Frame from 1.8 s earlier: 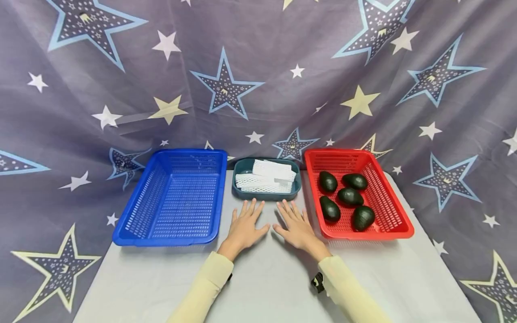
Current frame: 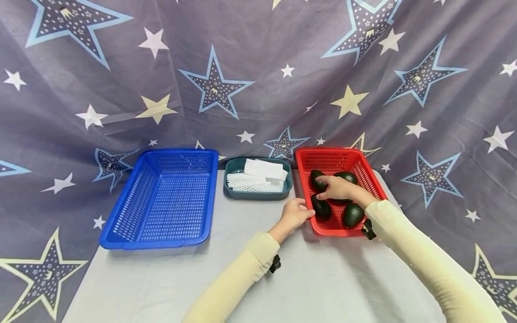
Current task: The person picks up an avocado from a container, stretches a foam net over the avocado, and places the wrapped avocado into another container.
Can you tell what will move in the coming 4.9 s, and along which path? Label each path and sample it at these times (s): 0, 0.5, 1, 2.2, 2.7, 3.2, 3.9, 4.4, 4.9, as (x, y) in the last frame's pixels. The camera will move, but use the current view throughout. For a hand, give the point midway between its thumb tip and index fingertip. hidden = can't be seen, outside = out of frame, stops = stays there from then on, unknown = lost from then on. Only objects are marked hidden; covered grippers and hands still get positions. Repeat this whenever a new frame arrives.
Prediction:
dark green avocado: (322, 208) (321, 210) (321, 211) (322, 211) (320, 196) (321, 178) (317, 163) (292, 173) (277, 186)
left hand: (303, 206) (303, 207) (304, 208) (303, 209) (303, 210) (304, 209) (298, 198) (270, 172) (260, 180)
right hand: (309, 188) (307, 197) (308, 198) (306, 203) (308, 194) (313, 179) (307, 165) (282, 175) (268, 186)

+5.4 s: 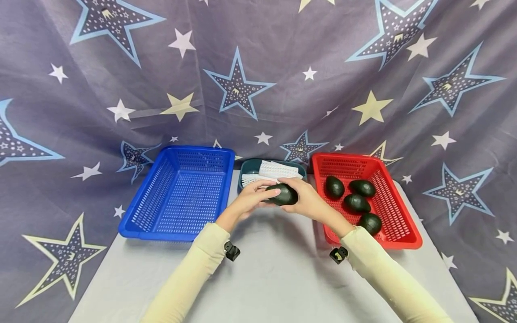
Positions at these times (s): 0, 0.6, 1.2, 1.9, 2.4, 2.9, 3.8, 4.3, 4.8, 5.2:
dark green avocado: (282, 194) (279, 192) (279, 196) (275, 213) (274, 219) stops
left hand: (271, 188) (266, 187) (266, 190) (264, 207) (263, 213) (263, 215) (262, 213) stops
right hand: (273, 193) (278, 188) (278, 192) (274, 208) (272, 215) (271, 217) (272, 216) (274, 206) (278, 167) (280, 165)

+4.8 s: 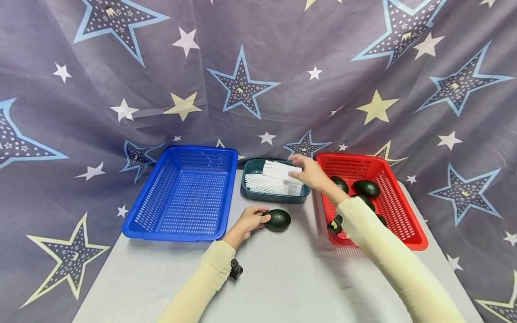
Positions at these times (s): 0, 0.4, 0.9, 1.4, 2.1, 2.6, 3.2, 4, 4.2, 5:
white foam net sleeve: (281, 170) (281, 170) (281, 171) (281, 167) (292, 153) (288, 178) (279, 181) (277, 179) (268, 181) (271, 191)
left hand: (264, 213) (265, 212) (264, 212) (264, 212) (263, 205) (261, 173) (262, 180) (253, 172) (266, 183) (269, 189)
right hand: (281, 167) (283, 165) (284, 172) (285, 166) (292, 162) (290, 184) (286, 182) (285, 184) (277, 185) (276, 186)

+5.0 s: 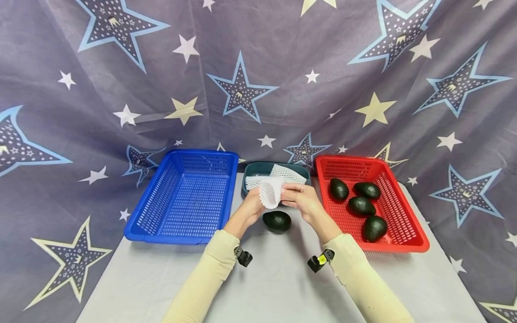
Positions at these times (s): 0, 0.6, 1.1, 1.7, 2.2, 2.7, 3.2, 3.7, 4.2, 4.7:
white foam net sleeve: (271, 193) (278, 199) (273, 200) (277, 195) (287, 200) (287, 209) (287, 214) (282, 216) (276, 212) (275, 210)
right hand: (275, 188) (277, 191) (276, 189) (276, 196) (283, 198) (289, 211) (288, 219) (284, 222) (282, 215) (283, 209)

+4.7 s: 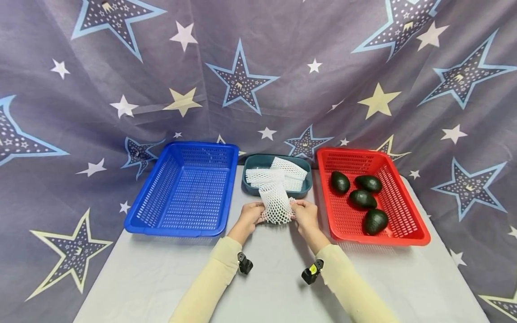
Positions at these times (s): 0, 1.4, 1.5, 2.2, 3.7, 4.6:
dark green avocado: (277, 212) (276, 213) (275, 212) (273, 213) (275, 209) (279, 193)
white foam net sleeve: (275, 204) (277, 204) (274, 204) (272, 207) (275, 208) (279, 193)
left hand: (260, 206) (257, 206) (257, 206) (255, 209) (257, 206) (264, 193)

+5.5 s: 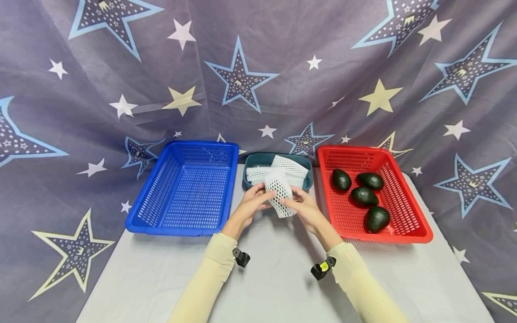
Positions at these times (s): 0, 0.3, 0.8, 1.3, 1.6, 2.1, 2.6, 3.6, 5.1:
dark green avocado: (279, 195) (278, 194) (278, 187) (277, 186) (274, 181) (244, 165) (210, 161) (215, 172) (219, 177)
white foam net sleeve: (279, 195) (278, 194) (278, 188) (277, 187) (274, 182) (244, 166) (210, 162) (215, 171) (219, 176)
left hand: (267, 188) (266, 187) (265, 182) (269, 186) (264, 180) (236, 164) (203, 160) (209, 173) (210, 174)
right hand: (277, 193) (278, 192) (279, 188) (279, 185) (275, 180) (249, 170) (228, 190) (222, 204) (223, 204)

